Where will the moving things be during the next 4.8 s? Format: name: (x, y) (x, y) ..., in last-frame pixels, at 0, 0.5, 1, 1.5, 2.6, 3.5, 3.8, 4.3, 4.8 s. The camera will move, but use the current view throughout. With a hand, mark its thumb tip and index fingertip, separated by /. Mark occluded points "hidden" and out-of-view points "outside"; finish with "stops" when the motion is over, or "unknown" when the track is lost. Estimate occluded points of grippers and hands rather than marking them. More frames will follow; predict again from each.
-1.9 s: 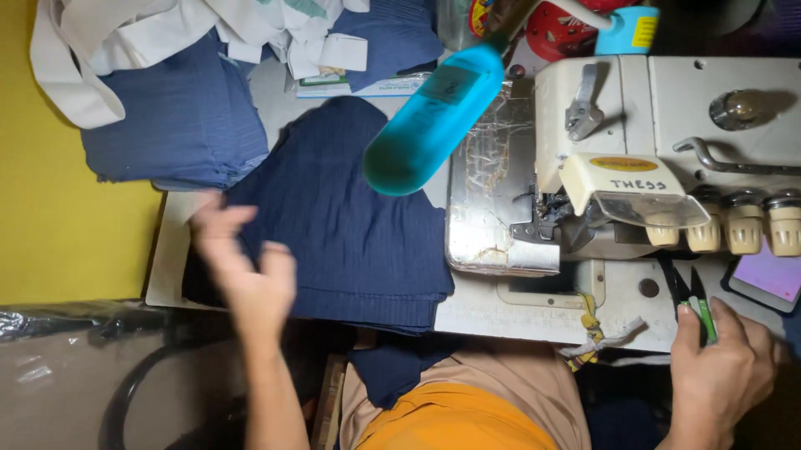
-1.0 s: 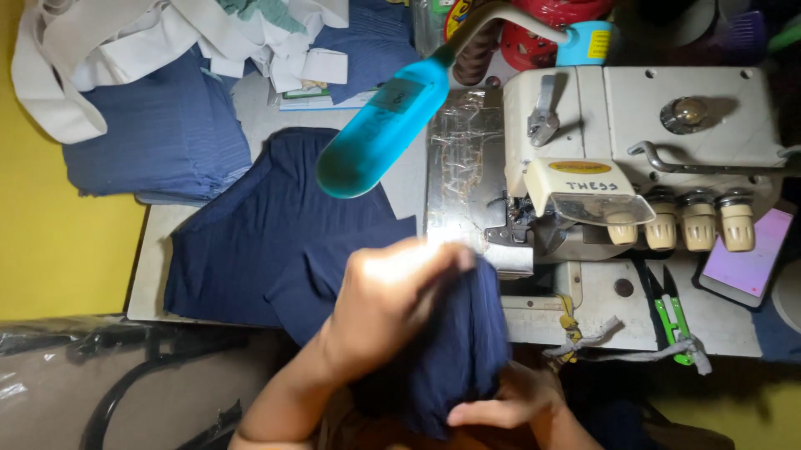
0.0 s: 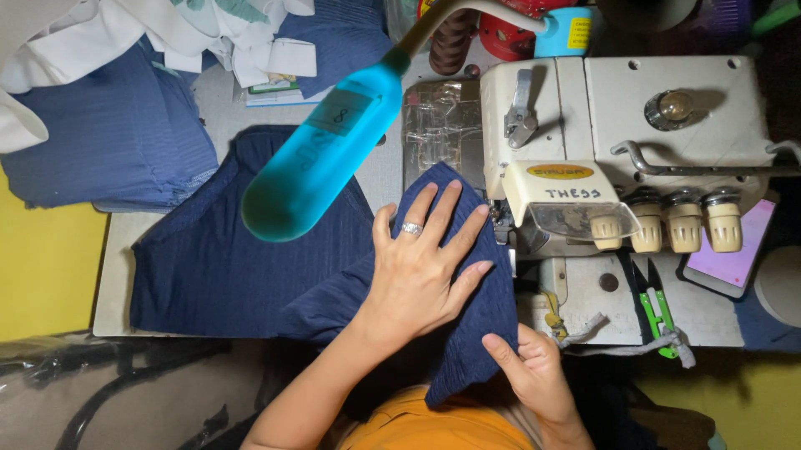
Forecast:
navy blue fabric garment piece: (432, 294) (434, 264) (429, 233) (442, 197) (436, 225) (419, 185) (409, 211) (418, 209) (435, 246)
left hand: (488, 262)/(482, 208) (473, 181)/(466, 127) (467, 100)/(446, 68) (479, 245)/(473, 215) (471, 152)/(457, 95) (373, 92)/(360, 100) (361, 126)/(347, 122) (502, 291)/(515, 251) (466, 219)/(452, 195)
right hand: (488, 340)/(479, 339) (486, 343)/(504, 368) (506, 311)/(493, 302) (480, 334)/(478, 310) (482, 311)/(496, 278) (436, 290)/(451, 257) (449, 289)/(450, 276) (502, 332)/(520, 289) (484, 302)/(486, 277)

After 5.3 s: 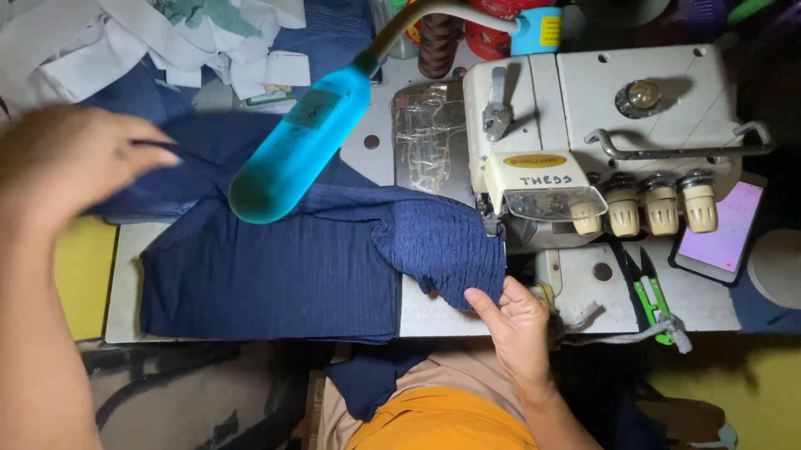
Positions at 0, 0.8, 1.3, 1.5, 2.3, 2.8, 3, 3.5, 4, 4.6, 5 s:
navy blue fabric garment piece: (357, 206) (407, 242) (414, 251) (406, 223) (418, 275) (419, 275) (417, 274) (402, 248) (403, 232) (396, 182) (400, 173)
green-handled thread snips: (650, 295) (650, 295) (650, 295) (650, 295) (650, 295) (650, 295) (650, 295) (650, 295) (650, 295) (630, 288) (643, 301)
left hand: (181, 163)/(180, 153) (483, 311)/(478, 296) (456, 392)/(439, 387) (501, 299)/(472, 285) (488, 233)/(470, 224) (461, 232)/(447, 223) (472, 226)/(451, 217) (482, 277)/(481, 234) (478, 265)/(466, 224) (458, 197)/(457, 144) (399, 162)/(389, 134)
right hand: (470, 294)/(472, 269) (504, 299)/(502, 295) (475, 295)/(475, 277) (484, 314)/(482, 290) (501, 293)/(483, 286) (463, 312)/(465, 305) (463, 311)/(464, 308) (482, 320)/(485, 345) (493, 288)/(486, 314) (605, 281)/(617, 281) (633, 308)/(649, 293)

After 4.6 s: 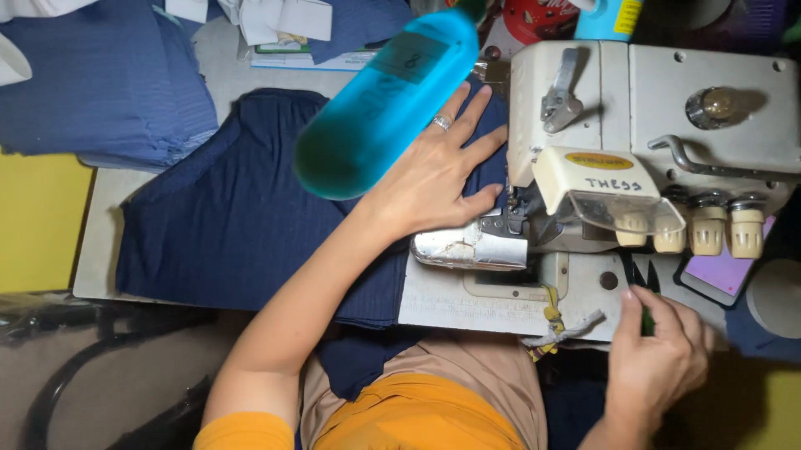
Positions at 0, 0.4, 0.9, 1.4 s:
navy blue fabric garment piece: (432, 162) (441, 153) (418, 189) (411, 214)
green-handled thread snips: (642, 300) (650, 316) (531, 262) (604, 315)
left hand: (498, 188)/(507, 129) (443, 141)/(434, 108) (422, 197)/(417, 158) (468, 277)/(449, 250)
right hand: (625, 291)/(638, 293) (645, 321)/(664, 307) (534, 278)/(545, 254) (593, 324)/(612, 295)

